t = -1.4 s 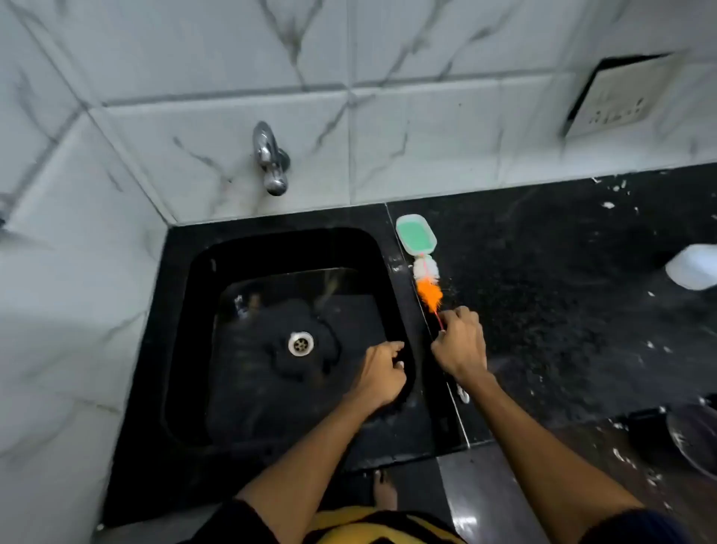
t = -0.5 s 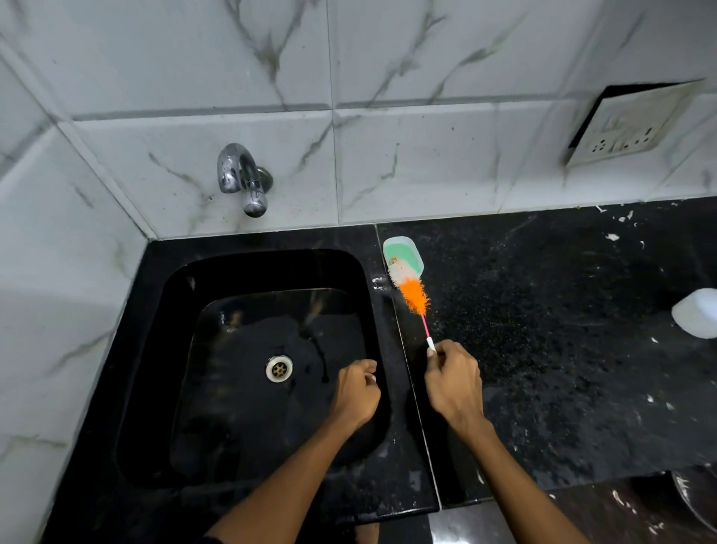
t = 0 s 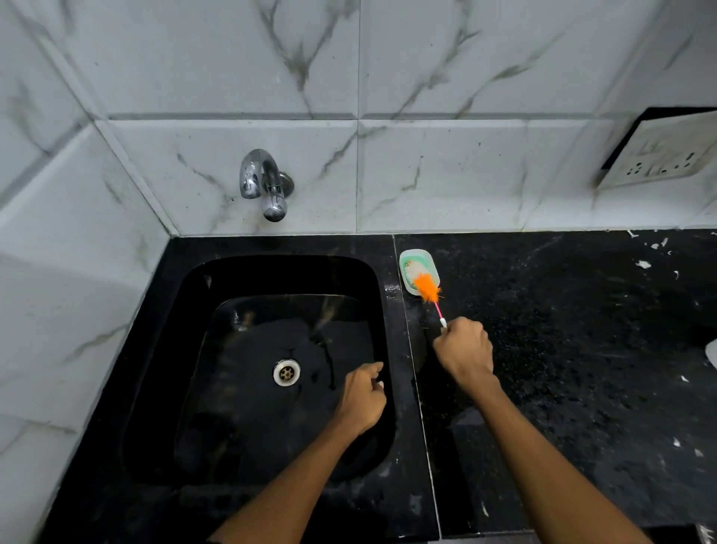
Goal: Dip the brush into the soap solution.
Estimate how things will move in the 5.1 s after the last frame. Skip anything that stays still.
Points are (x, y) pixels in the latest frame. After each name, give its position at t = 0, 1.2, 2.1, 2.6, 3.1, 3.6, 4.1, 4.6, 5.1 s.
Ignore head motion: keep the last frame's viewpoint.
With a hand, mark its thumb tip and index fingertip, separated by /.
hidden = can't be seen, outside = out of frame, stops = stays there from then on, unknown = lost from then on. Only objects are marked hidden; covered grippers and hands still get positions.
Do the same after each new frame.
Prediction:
orange and white bottle brush: (434, 299) (433, 297) (430, 298) (436, 296) (436, 297) (439, 287) (440, 290) (439, 293) (435, 282)
right hand: (447, 335)/(449, 341) (449, 321)/(437, 330) (458, 331)/(454, 335) (448, 316)/(455, 318) (451, 314)/(457, 314) (458, 306)/(461, 300) (460, 303)/(464, 299) (468, 305)/(469, 304) (469, 297)/(465, 303)

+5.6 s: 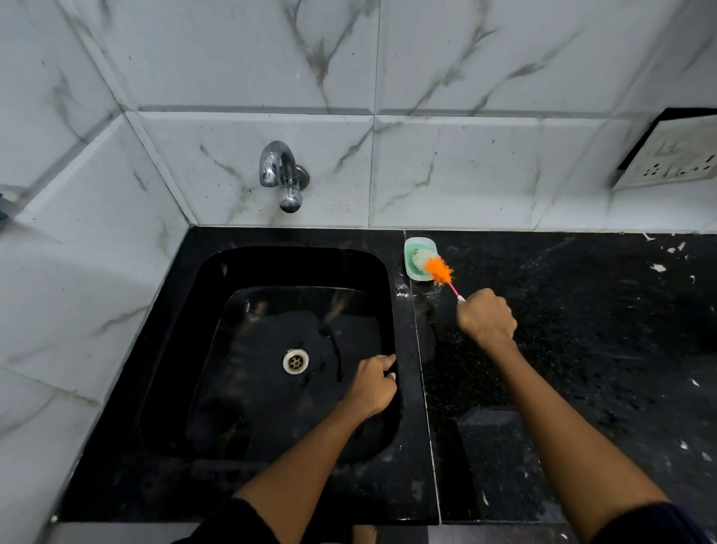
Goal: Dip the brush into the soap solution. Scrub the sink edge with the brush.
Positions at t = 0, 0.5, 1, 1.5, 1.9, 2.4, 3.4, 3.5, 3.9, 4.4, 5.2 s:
orange and white bottle brush: (447, 280) (428, 278) (319, 287) (210, 328) (231, 300) (239, 288) (253, 281) (247, 286) (232, 297) (253, 284) (305, 302)
left hand: (388, 376)/(392, 356) (375, 389)/(379, 367) (258, 408)/(256, 383) (185, 416)/(168, 383) (173, 408)/(164, 371) (183, 389)/(166, 356) (195, 355)/(176, 324) (195, 353)/(176, 323) (195, 345)/(178, 314) (194, 345)/(178, 313) (212, 345)/(184, 313)
right hand: (461, 304)/(467, 313) (446, 301)/(447, 317) (341, 303)/(342, 313) (238, 344)/(247, 357) (255, 321)/(254, 324) (263, 309)/(265, 312) (265, 309)/(267, 313) (259, 312)/(261, 316) (252, 320)/(253, 321) (261, 310)/(262, 314) (310, 327)/(310, 334)

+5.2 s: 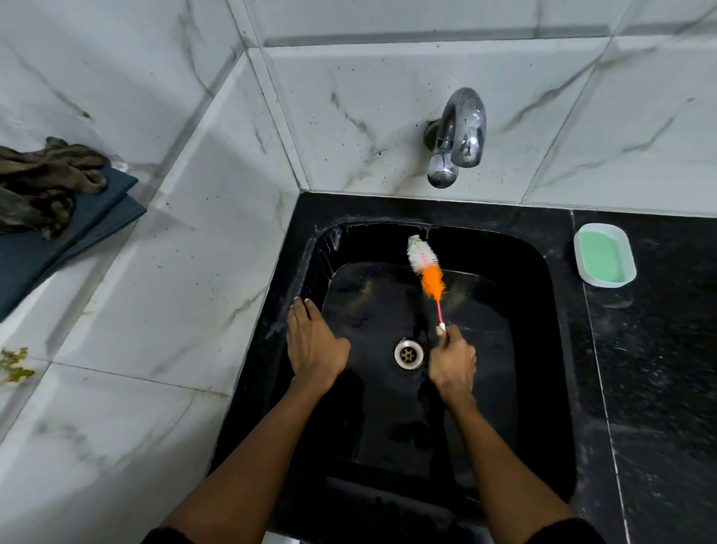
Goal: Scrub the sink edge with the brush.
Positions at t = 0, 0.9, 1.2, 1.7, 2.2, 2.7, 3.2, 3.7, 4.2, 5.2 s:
orange and white bottle brush: (437, 297) (460, 276) (460, 281) (512, 310) (522, 290) (529, 301) (627, 258) (614, 267) (597, 280) (642, 405)
left hand: (336, 342)/(304, 300) (406, 408)/(393, 360) (416, 429)/(403, 379) (421, 435)/(407, 380) (422, 436)/(409, 379) (420, 437)/(408, 379) (424, 437)/(410, 379) (423, 437)/(408, 380) (424, 436)/(407, 378) (427, 441)/(414, 386)
right hand: (444, 330)/(441, 336) (466, 314)/(462, 313) (469, 316)/(464, 320) (512, 343)/(506, 345) (517, 321)/(508, 326) (524, 337)/(516, 340) (684, 275)/(697, 264) (665, 283)/(680, 269) (662, 275)/(667, 261) (697, 359)/outside

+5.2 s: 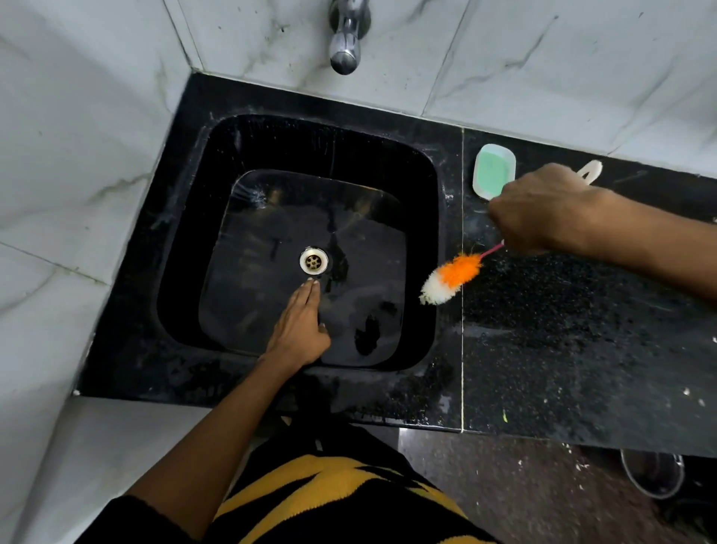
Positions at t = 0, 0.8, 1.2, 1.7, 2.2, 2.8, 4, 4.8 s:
orange and white bottle brush: (476, 260) (389, 376) (358, 379) (322, 380) (230, 363) (166, 264) (127, 307) (238, 161)
left hand: (321, 323)/(312, 279) (312, 321)/(302, 280) (296, 314)/(285, 280) (187, 360)/(189, 339) (193, 371)/(176, 341) (197, 355)/(170, 336) (200, 342)/(165, 322) (188, 322)/(168, 285)
right hand: (515, 222)/(527, 226) (411, 370)/(386, 367) (391, 385)/(387, 391) (366, 391)/(370, 388) (288, 368)/(299, 369) (180, 234)/(183, 233) (110, 261)/(115, 263) (258, 168)/(267, 167)

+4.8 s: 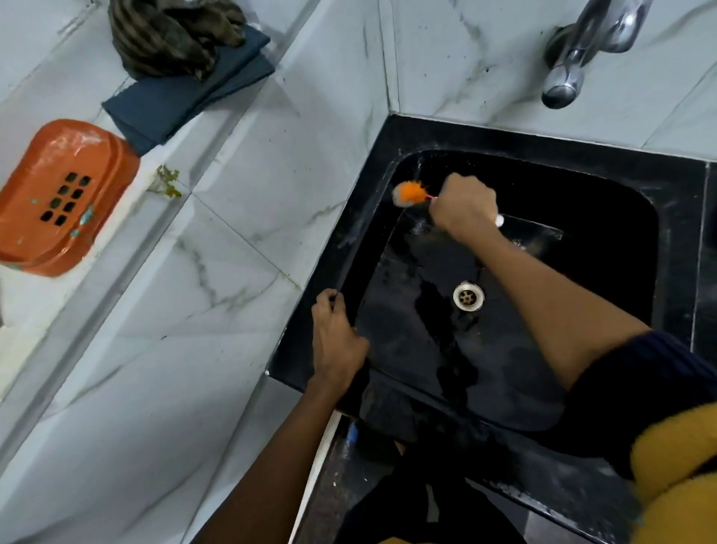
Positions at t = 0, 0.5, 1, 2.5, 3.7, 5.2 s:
orange and white bottle brush: (425, 195) (396, 216) (395, 218) (400, 237) (377, 289) (385, 234)
left hand: (354, 335)/(344, 298) (349, 280)/(352, 250) (354, 258)/(360, 233) (358, 261)/(363, 229) (347, 262)/(362, 231) (336, 327)/(344, 286)
right hand: (443, 202)/(450, 202) (391, 250)/(384, 258) (390, 254)/(386, 263) (402, 263)/(400, 273) (381, 315)/(380, 322) (398, 213)/(399, 211)

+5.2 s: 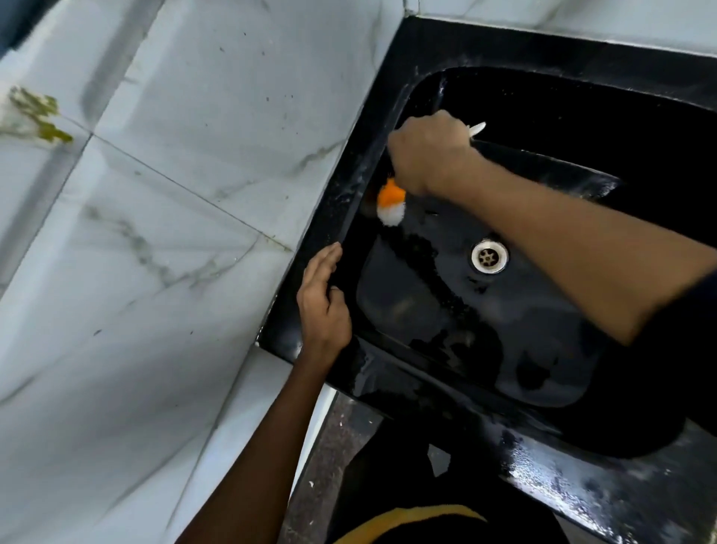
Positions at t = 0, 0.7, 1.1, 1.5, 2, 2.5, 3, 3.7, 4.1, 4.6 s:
orange and white bottle brush: (393, 185) (376, 259) (413, 323) (424, 344) (423, 345) (441, 334) (417, 333) (458, 361) (491, 372) (515, 383)
left hand: (332, 298)/(342, 249) (344, 334)/(335, 283) (347, 332)/(335, 282) (346, 336)/(334, 285) (350, 335)/(333, 284) (350, 332)/(335, 284) (350, 333)/(334, 283) (370, 353)/(354, 304) (393, 363)/(382, 331) (402, 365)/(412, 356)
right hand: (410, 157)/(412, 154) (389, 239)/(388, 238) (434, 324)/(444, 320) (450, 358)/(481, 373) (443, 357)/(462, 375) (458, 340)/(460, 332) (434, 342)/(451, 346) (479, 370)/(485, 370) (517, 380)/(512, 375) (533, 390)/(532, 386)

